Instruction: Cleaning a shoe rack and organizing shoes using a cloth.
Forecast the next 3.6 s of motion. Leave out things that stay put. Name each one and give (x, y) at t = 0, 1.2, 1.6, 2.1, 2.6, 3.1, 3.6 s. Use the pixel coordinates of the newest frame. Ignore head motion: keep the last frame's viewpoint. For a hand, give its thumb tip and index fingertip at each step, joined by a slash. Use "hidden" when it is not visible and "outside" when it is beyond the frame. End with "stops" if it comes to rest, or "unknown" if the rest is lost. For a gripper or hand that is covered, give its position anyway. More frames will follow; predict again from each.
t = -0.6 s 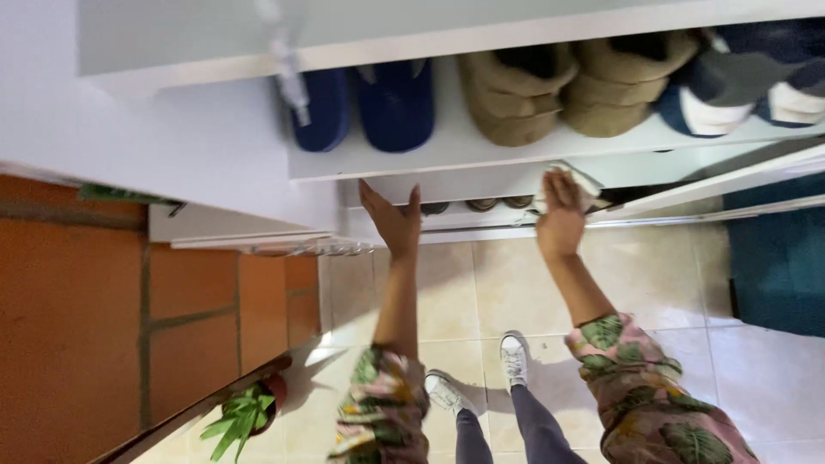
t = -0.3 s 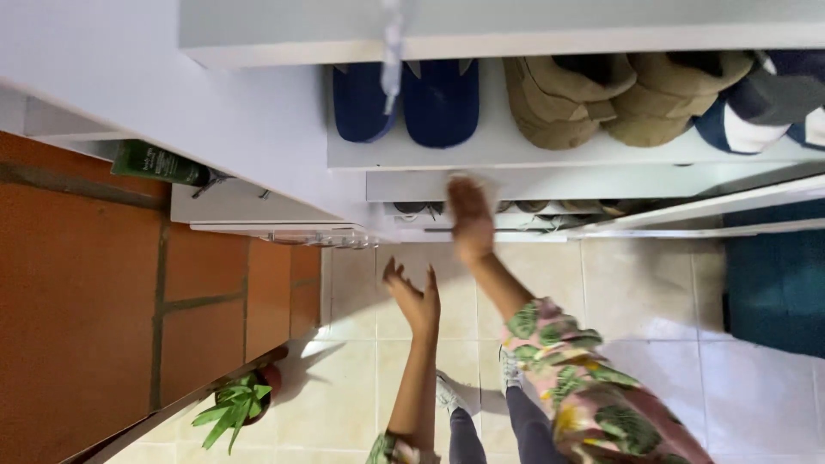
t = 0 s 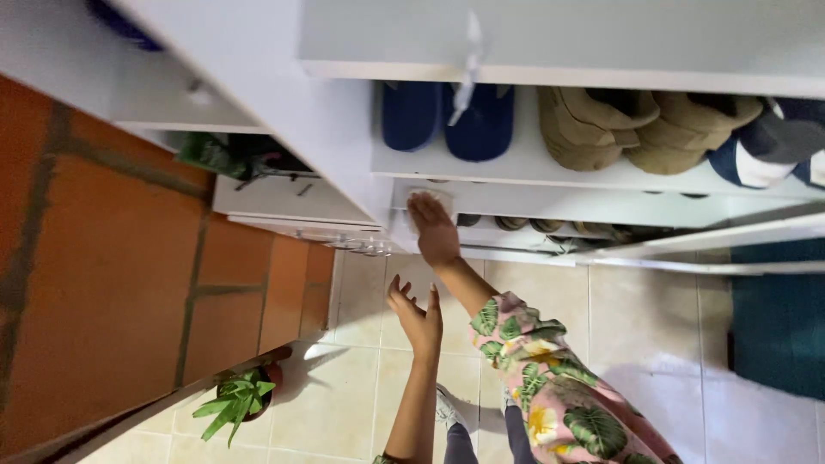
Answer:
white cleaning cloth: (434, 202) (370, 211) (404, 263) (274, 334) (55, 445) outside (27, 441)
left hand: (433, 287)/(397, 275) (341, 279)/(347, 270) (305, 276)/(302, 260) (225, 349)/(234, 349) (27, 438)/(52, 429) outside outside
right hand: (427, 223)/(409, 200) (372, 232)/(373, 181) (413, 245)/(407, 239) (340, 305)/(302, 300) outside/(33, 411) (106, 432)/(108, 434) (172, 402)/(209, 353)

